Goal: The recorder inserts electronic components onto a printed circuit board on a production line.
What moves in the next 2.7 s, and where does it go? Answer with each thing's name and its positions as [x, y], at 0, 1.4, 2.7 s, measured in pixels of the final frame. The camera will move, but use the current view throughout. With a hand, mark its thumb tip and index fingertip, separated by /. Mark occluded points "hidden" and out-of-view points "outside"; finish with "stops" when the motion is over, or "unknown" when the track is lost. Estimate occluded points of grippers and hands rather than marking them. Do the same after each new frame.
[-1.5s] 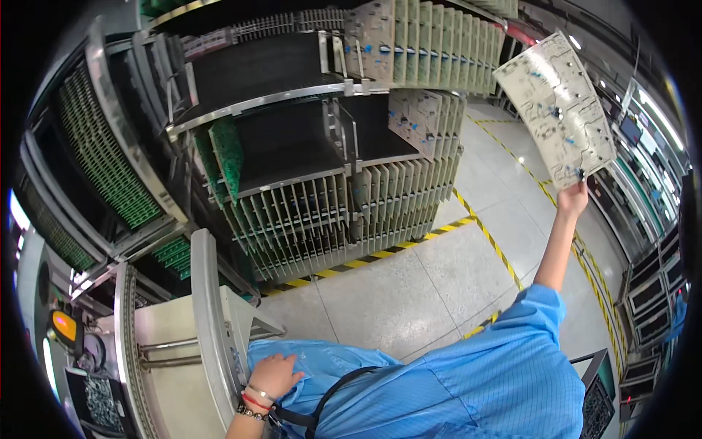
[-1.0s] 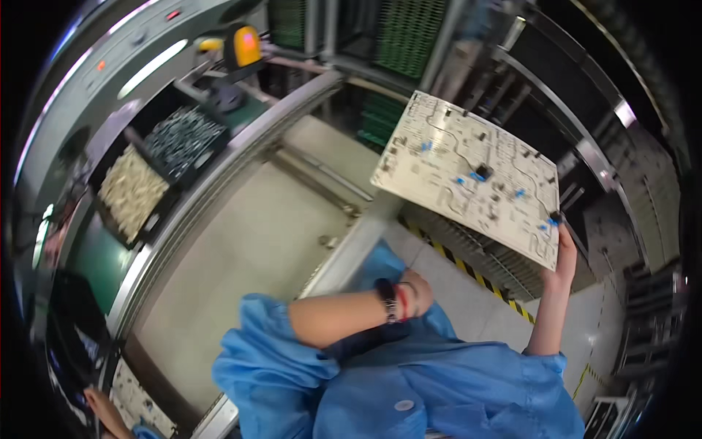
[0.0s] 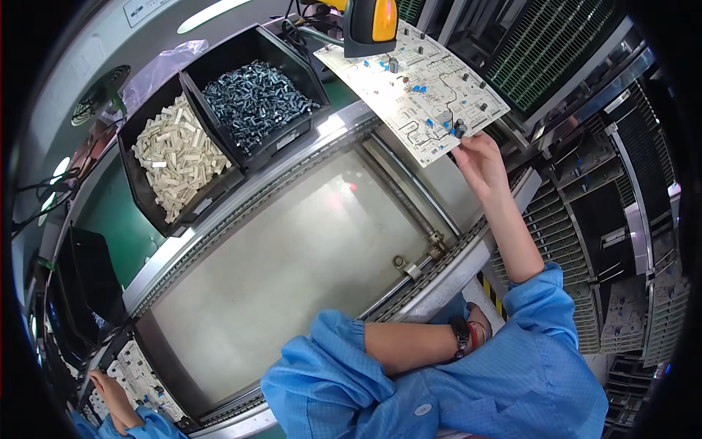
white printed circuit board: [415, 90] [459, 121] [577, 271]
left hand: [477, 343]/[471, 334] [463, 335]/[459, 330] [511, 292]/[516, 284]
right hand: [465, 138]/[464, 130] [508, 187]/[503, 151] [592, 329]/[591, 316]

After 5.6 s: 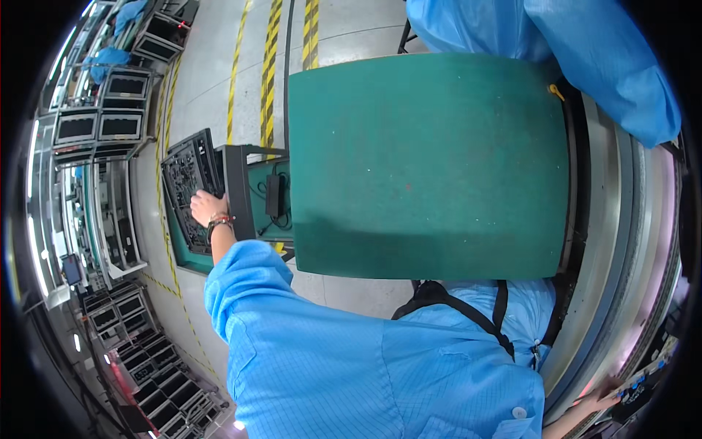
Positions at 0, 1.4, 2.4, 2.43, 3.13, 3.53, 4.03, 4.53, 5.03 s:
white printed circuit board: [647, 375] [608, 342] [597, 346] [596, 345] [587, 342] [588, 341] [584, 334] [576, 327] [568, 326]
black board carrier tray: [192, 187] [531, 276] stops
black board carrier tray: [196, 190] [530, 275] [530, 275] [530, 275] [530, 275] [530, 275] hidden hidden hidden
small brown component: hidden hidden [633, 335] [633, 335] hidden hidden [626, 340] [614, 323] [606, 331]
left hand: [223, 193]/[200, 198] [548, 311]/[578, 293] [635, 335]/[648, 325] [634, 335]/[647, 327] unknown
right hand: [616, 401]/[624, 389] [592, 424]/[600, 411] [590, 424]/[597, 413] [589, 424]/[597, 414] [580, 427]/[587, 415] [580, 427]/[586, 416] [586, 421]/[591, 413] [587, 419]/[592, 409] [578, 423]/[582, 413]

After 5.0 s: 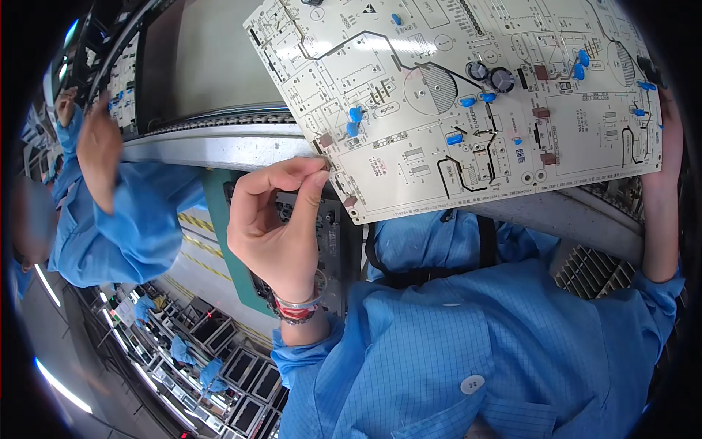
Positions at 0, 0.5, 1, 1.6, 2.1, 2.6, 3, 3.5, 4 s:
white printed circuit board: [466, 93] [499, 63] [480, 29] [394, 124] [350, 155] [351, 109] [362, 111] [516, 79] [575, 133]
black board carrier tray: [327, 241] [327, 241] [327, 241] [327, 241] [327, 241] [367, 130] [369, 139] [468, 91] [549, 123]
left hand: [320, 176]/[294, 179] [332, 170]/[328, 160] [388, 201]/[363, 184] [393, 251]/[383, 242] [391, 289]/[387, 304] [324, 251]/[364, 296] [310, 273]/[351, 290] [243, 206]/[284, 232] [413, 45]/[405, 67]

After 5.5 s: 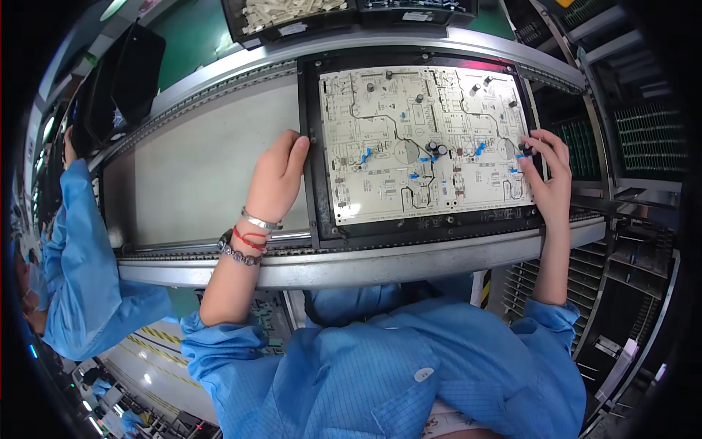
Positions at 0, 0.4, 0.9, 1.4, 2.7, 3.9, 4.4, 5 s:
white printed circuit board: [428, 143] [432, 137] [436, 127] [424, 145] [437, 138] [422, 146] [431, 145] [435, 139]
black board carrier tray: [423, 148] [427, 143] [432, 135] [422, 150] [438, 140] [420, 151] [430, 151] [436, 145]
left hand: [306, 141]/[301, 148] [321, 141]/[308, 142] [346, 218]/[359, 204] [337, 246]/[353, 222] [451, 210]/[477, 185] [336, 244]/[341, 226] [331, 220]/[361, 204] [314, 87]/[330, 59]
right hand: [528, 161]/[529, 138] [526, 156]/[527, 137] [528, 154]/[530, 135] [474, 210]/[453, 199] [524, 81]/[524, 75] [463, 233]/[449, 218] [500, 210]/[487, 201] [529, 228]/[523, 204]

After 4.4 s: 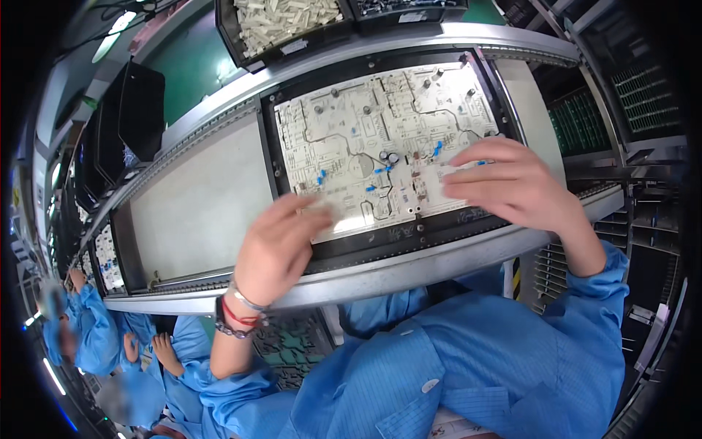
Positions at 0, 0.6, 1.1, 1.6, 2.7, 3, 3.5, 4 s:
white printed circuit board: [384, 148] [395, 140] [388, 142] [462, 139] stops
black board carrier tray: [384, 154] [396, 146] [387, 147] [458, 145] stops
left hand: [302, 235]/[324, 217] [276, 115]/[285, 87] [270, 122]/[277, 103] [253, 151]/[238, 111] [280, 15]/[283, 13] [275, 4]/outside [349, 135]/[358, 115] [344, 130]/[356, 102]
right hand: [472, 201]/[453, 194] [520, 215]/[505, 190] [506, 206]/[501, 196] [409, 76]/[398, 62] outside [437, 42]/[426, 39] [453, 177]/[443, 172] [454, 179]/[444, 170]

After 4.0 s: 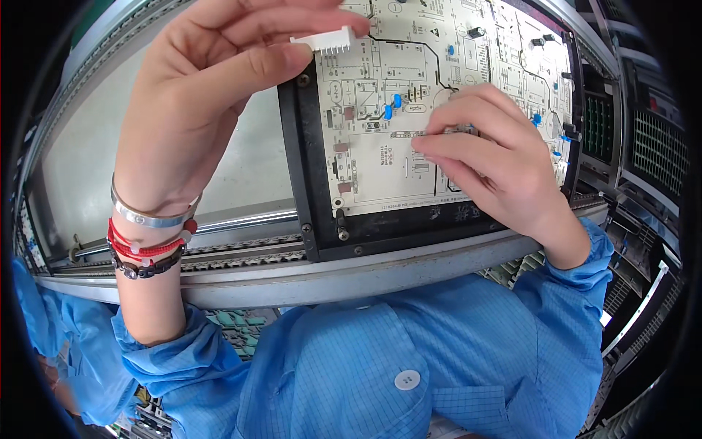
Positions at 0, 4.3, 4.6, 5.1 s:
white pin connector: [324, 42] [588, 112] [550, 73] [555, 81]
small black component: [420, 151] [529, 32] stops
left hand: [268, 53]/[304, 6] [581, 125]/[594, 105] [554, 65]/[554, 60] [564, 83]/[566, 60]
right hand: [436, 155]/[429, 143] [614, 113]/[610, 102] [591, 92]/[581, 90] [594, 110]/[587, 101]

